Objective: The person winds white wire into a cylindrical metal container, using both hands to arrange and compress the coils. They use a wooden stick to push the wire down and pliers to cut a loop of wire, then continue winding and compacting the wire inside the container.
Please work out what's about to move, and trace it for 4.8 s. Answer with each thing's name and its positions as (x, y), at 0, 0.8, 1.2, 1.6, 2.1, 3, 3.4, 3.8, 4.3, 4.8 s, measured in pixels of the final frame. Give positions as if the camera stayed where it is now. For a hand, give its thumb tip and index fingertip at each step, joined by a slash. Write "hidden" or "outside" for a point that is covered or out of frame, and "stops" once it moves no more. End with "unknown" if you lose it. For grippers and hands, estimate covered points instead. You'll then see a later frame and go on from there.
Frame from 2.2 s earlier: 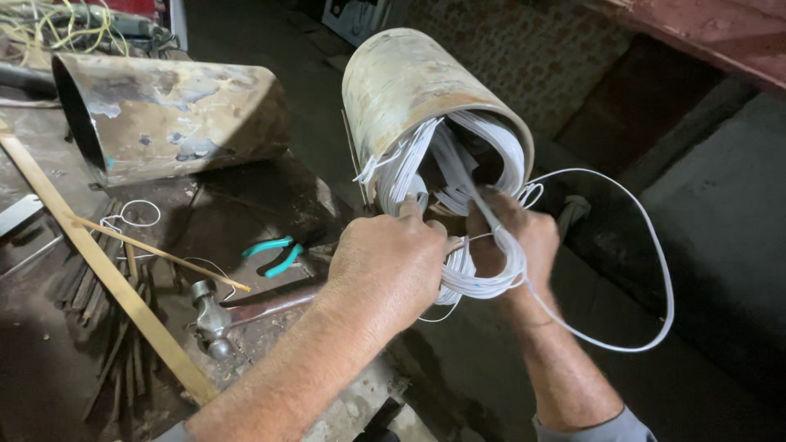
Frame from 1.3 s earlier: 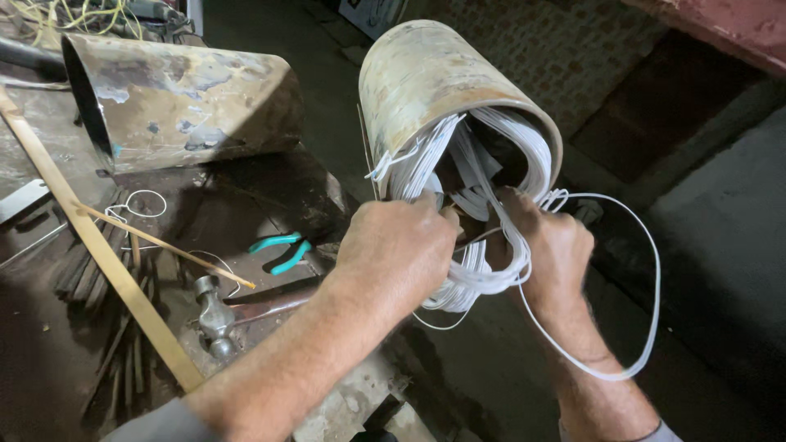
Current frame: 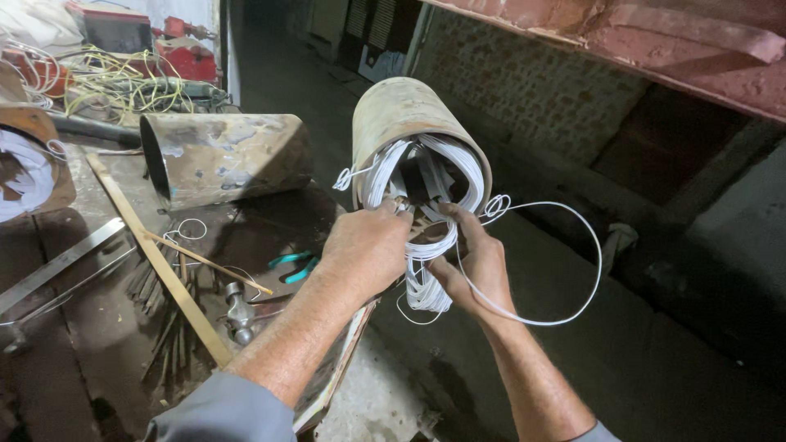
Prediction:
cylindrical metal stator with white windings: (418, 152) (422, 149) (421, 151) (406, 147) (411, 149) (421, 149) (429, 152) (433, 150) (443, 156) (448, 155)
left hand: (395, 244)/(399, 230) (398, 255)/(398, 223) (401, 250)/(400, 225) (422, 239)/(419, 226) (434, 257)/(431, 233) (424, 256)/(422, 243) (431, 249)/(429, 241) (426, 243)/(424, 235) (442, 237)/(437, 233) (440, 235)/(443, 228)
right hand: (429, 259)/(444, 207) (423, 275)/(439, 240) (444, 212)/(468, 197) (448, 207)/(458, 190) (457, 205)/(465, 191) (468, 199)/(483, 176) (461, 201)/(468, 185) (453, 207)/(467, 192) (472, 231)/(472, 202) (461, 228)/(470, 200)

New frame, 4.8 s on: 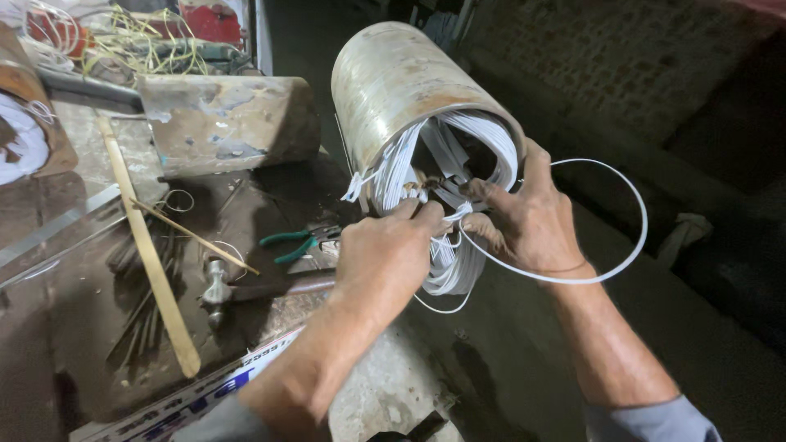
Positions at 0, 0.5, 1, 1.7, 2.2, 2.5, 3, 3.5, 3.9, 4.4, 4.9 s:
cylindrical metal stator with white windings: (425, 120) (421, 111) (420, 112) (418, 117) (421, 131) (411, 130) (427, 141) (424, 129) (393, 129) (399, 128) (399, 125)
loose coil of white wire: (452, 264) (452, 264) (452, 264) (452, 264) (452, 264) (452, 264) (452, 264) (452, 264) (437, 244) (342, 208) (312, 212)
left hand: (422, 231)/(429, 222) (399, 246)/(401, 183) (421, 202)/(421, 200) (437, 184)/(437, 180) (272, 351)/(270, 333) (256, 353)/(252, 325) (250, 381)/(248, 350) (315, 388)/(316, 352) (234, 361)/(246, 326) (179, 328)/(181, 307) (229, 237)/(217, 196)
right hand: (452, 225)/(472, 185) (442, 209)/(465, 173) (465, 168)/(494, 115) (468, 165)/(484, 114) (469, 173)/(483, 128) (462, 162)/(485, 135) (447, 269)/(476, 252) (340, 168)/(385, 118) (433, 161)/(431, 150) (480, 139)/(491, 108) (469, 115)/(485, 103)

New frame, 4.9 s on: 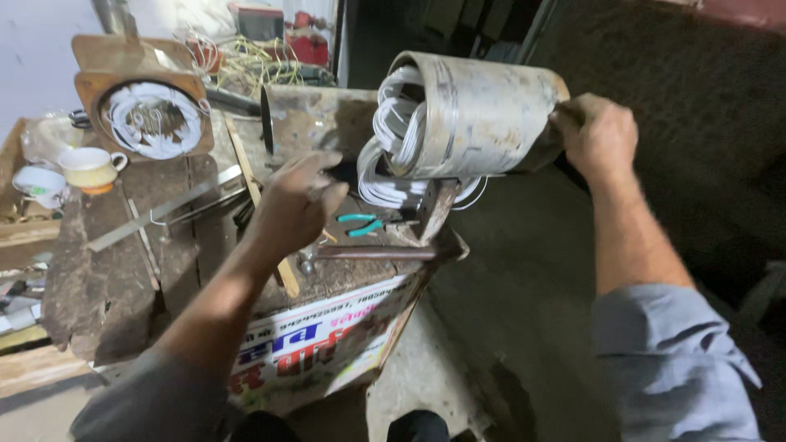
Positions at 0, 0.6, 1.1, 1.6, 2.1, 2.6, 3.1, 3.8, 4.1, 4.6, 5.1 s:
cylindrical metal stator with white windings: (476, 117) (474, 110) (468, 118) (470, 115) (468, 125) (483, 123) (485, 132) (472, 137) stops
long flat wooden stick: (258, 203) (258, 203) (258, 203) (258, 203) (258, 203) (258, 203) (258, 203) (263, 204) (305, 128) (671, 319) (672, 270)
loose coil of white wire: (399, 182) (398, 192) (397, 201) stops
left hand: (343, 185)/(336, 155) (430, 155)/(427, 114) (479, 226)/(482, 210) (454, 145)/(396, 80) (429, 157)/(391, 102) (471, 186)/(432, 119) (474, 183)/(436, 127) (285, 241)/(261, 223) (327, 278)/(303, 254) (445, 318)/(463, 286) (489, 205)/(409, 151)
right hand: (545, 104)/(560, 95) (525, 103)/(565, 88) (539, 122)/(544, 116) (423, 190)/(447, 159) (415, 204)/(435, 184) (476, 225)/(483, 208) (470, 230)/(494, 200) (444, 328)/(444, 323) (443, 320)/(438, 294) (633, 339)/(587, 290) (768, 356)/(704, 331)

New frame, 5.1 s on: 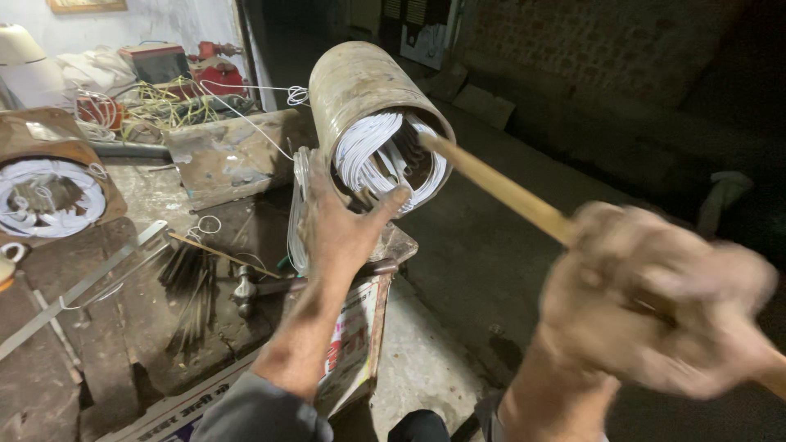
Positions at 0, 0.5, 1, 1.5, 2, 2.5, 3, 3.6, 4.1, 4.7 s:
long flat wooden stick: (577, 236) (549, 209) (485, 297) (518, 277) (524, 276) (490, 259) (514, 254) (514, 255) (479, 237) (491, 249)
left hand: (405, 193)/(306, 154) (394, 210)/(315, 160) (411, 200)/(320, 156) (363, 205)/(299, 147) (355, 170)/(296, 118) (341, 158)/(303, 119) (345, 149)/(299, 115) (342, 154)/(306, 117) (350, 158)/(320, 119) (356, 160)/(326, 116)
right hand: (715, 308)/(640, 294) (480, 162)/(454, 173) (490, 272)/(466, 272) (520, 284)/(519, 224) (488, 243)/(467, 232) (455, 219)/(432, 208) (481, 233)/(462, 238) (482, 255)/(480, 271) (447, 211)/(433, 204) (462, 251)/(459, 239)

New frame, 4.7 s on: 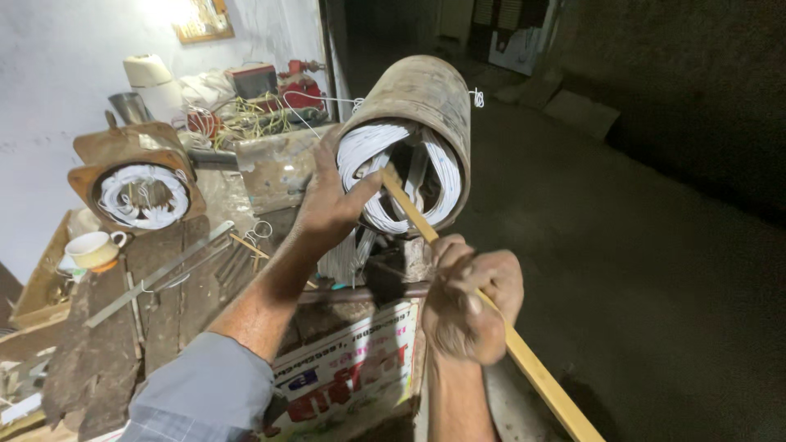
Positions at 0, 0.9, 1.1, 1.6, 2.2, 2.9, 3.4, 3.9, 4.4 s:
long flat wooden stick: (489, 307) (521, 228) (525, 199) (553, 186) (476, 283) (504, 254) (516, 215) (489, 272) (501, 353)
left hand: (372, 173)/(347, 124) (370, 172)/(337, 134) (369, 168)/(336, 136) (363, 183)/(330, 137) (366, 176)/(332, 132) (368, 186)/(332, 143) (358, 179)/(333, 144) (363, 180)/(334, 146) (369, 179)/(332, 128)
right hand: (470, 296)/(472, 279) (464, 150)/(444, 157) (510, 134)/(471, 147) (511, 121)/(482, 136) (510, 259)/(477, 249) (474, 192)/(454, 188) (479, 147)/(451, 165) (472, 199)/(450, 207) (514, 324)/(487, 295)

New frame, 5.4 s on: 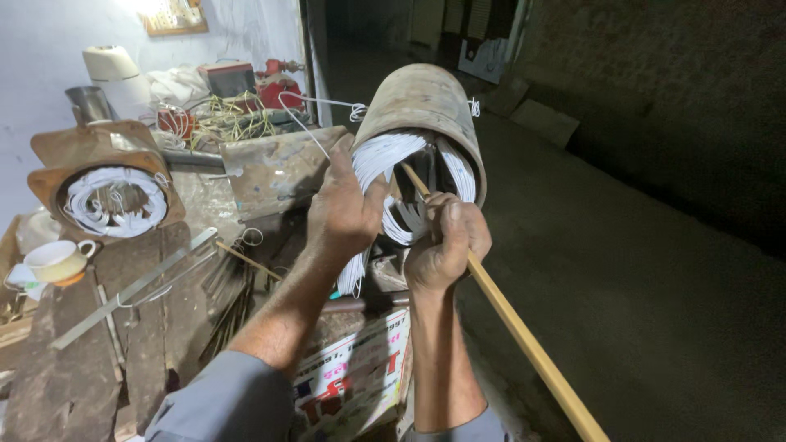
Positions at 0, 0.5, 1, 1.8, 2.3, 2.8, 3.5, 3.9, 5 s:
cylindrical metal stator with white windings: (418, 145) (423, 149) (423, 152) (422, 153) (429, 152) (421, 151) (416, 165) (416, 165) (431, 169)
long flat wooden stick: (491, 292) (494, 323) (530, 319) (494, 327) (646, 332) (584, 348) (300, 325) (250, 330) (224, 272)
left hand: (375, 175)/(339, 128) (396, 172)/(347, 121) (391, 180)/(351, 128) (380, 186)/(344, 139) (407, 192)/(361, 144) (415, 192)/(365, 134) (321, 426)/(330, 409) outside (395, 244)/(409, 230)
right hand: (457, 205)/(438, 213) (458, 296)/(446, 299) (507, 287)/(479, 270) (469, 328)/(459, 330) (650, 309)/(609, 279) (555, 271)/(516, 263) (387, 429)/(387, 422) (238, 321)/(248, 287) (435, 261)/(429, 238)

